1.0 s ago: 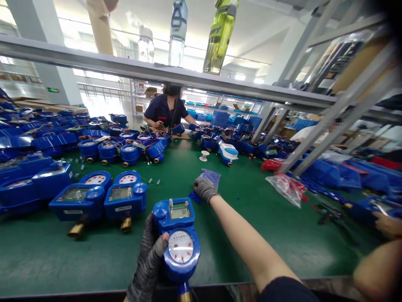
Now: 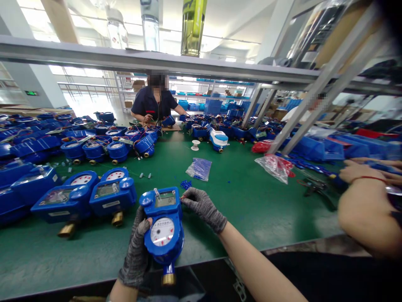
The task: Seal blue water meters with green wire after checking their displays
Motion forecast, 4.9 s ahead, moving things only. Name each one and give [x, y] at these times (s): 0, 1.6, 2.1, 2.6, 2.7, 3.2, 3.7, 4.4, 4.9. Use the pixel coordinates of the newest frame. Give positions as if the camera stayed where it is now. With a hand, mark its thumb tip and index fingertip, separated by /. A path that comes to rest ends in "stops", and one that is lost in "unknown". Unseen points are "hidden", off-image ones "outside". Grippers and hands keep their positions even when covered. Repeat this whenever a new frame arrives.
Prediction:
blue water meter: [163, 225] [181, 225] [179, 219] [178, 213] [183, 213] [190, 209] [195, 216] [188, 214] [188, 211]
left hand: [149, 215]/[145, 200] [166, 236]/[149, 211] unknown
right hand: [182, 199]/[183, 200] [195, 183]/[192, 183] [197, 187]/[201, 186] [208, 196]/[206, 196] [209, 196]/[207, 196] [202, 247]/[199, 248] [201, 253]/[203, 244] [217, 236]/[217, 234] [210, 247]/[207, 246]

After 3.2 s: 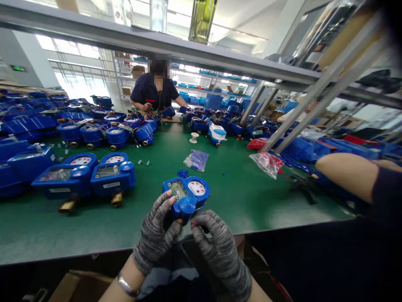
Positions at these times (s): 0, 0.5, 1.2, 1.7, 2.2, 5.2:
blue water meter: [187, 195] [189, 201] [185, 199] [185, 198] [185, 199] [165, 193]
left hand: [175, 219]/[173, 199] [177, 214]/[174, 187] [184, 216]/[178, 196] [184, 218]/[180, 198] [184, 218]/[180, 199] unknown
right hand: [197, 225]/[194, 225] [195, 230]/[197, 223] [210, 217]/[210, 215] [203, 225]/[201, 225] [207, 209]/[205, 209] unknown

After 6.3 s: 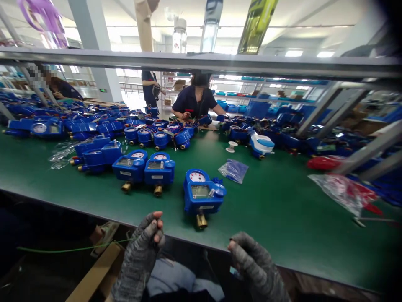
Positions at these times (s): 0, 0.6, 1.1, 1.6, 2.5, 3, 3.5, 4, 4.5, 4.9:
blue water meter: [202, 194] [208, 194] [210, 190] [215, 187] [208, 186] stops
green wire with plastic seal: [94, 247] [177, 194] [201, 200] [219, 207] [220, 224] [240, 211] [239, 211] [237, 210] [237, 208] [235, 206]
left hand: [160, 222]/[162, 214] [196, 198]/[195, 207] [216, 217]/[217, 219] [204, 181]/[201, 173] [198, 192]/[198, 186] unknown
right hand: [231, 249]/[228, 241] [232, 199]/[229, 205] [232, 193]/[231, 200] unknown

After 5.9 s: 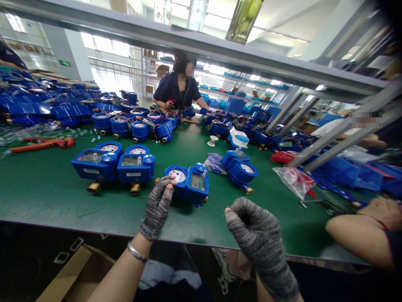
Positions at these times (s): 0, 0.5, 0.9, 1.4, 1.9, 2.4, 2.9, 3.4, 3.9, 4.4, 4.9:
green wire with plastic seal: [219, 208] [217, 207] [216, 207] [215, 207] [201, 199] [189, 207] [194, 222] [200, 238] [204, 239] stops
left hand: [171, 187]/[176, 184] [171, 186]/[176, 184] [171, 187]/[176, 184] [171, 187]/[176, 184] [171, 186]/[176, 182] [198, 211]/[196, 211] [196, 243]/[198, 247] [203, 238]/[201, 229] [206, 230]/[203, 227] stops
right hand: [227, 209]/[234, 224] [226, 208]/[232, 223] [224, 208]/[230, 222] [223, 206]/[230, 222] [208, 197]/[212, 207] [208, 198]/[213, 208] [208, 212]/[206, 211] [217, 237]/[217, 225] [211, 244]/[213, 234] stops

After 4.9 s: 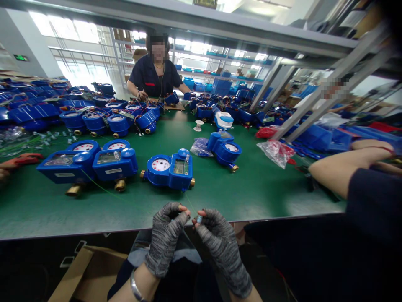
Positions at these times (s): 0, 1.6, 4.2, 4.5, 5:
green wire with plastic seal: [190, 219] [183, 201] [169, 192] [173, 191] [173, 190]
left hand: [190, 211]/[186, 210] [192, 208]/[191, 217] unknown

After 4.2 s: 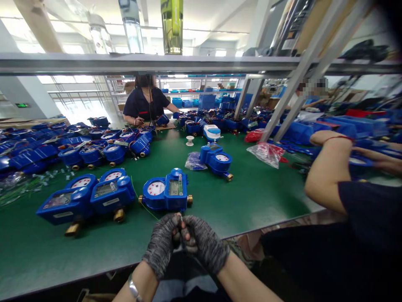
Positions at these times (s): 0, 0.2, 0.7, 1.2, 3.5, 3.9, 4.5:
blue water meter: [166, 192] [166, 192] [166, 192] [165, 197] [157, 205] stops
green wire with plastic seal: [168, 215] [172, 212] [172, 211] hidden [135, 215] stops
green wire with plastic seal: hidden hidden hidden hidden hidden [209, 230] [191, 225]
right hand: [182, 217]/[182, 229] [181, 218]/[181, 224] [182, 216]/[178, 222] [186, 181]/[182, 174] [198, 274]/[195, 285] [215, 227]/[212, 229] [194, 225]/[198, 233]

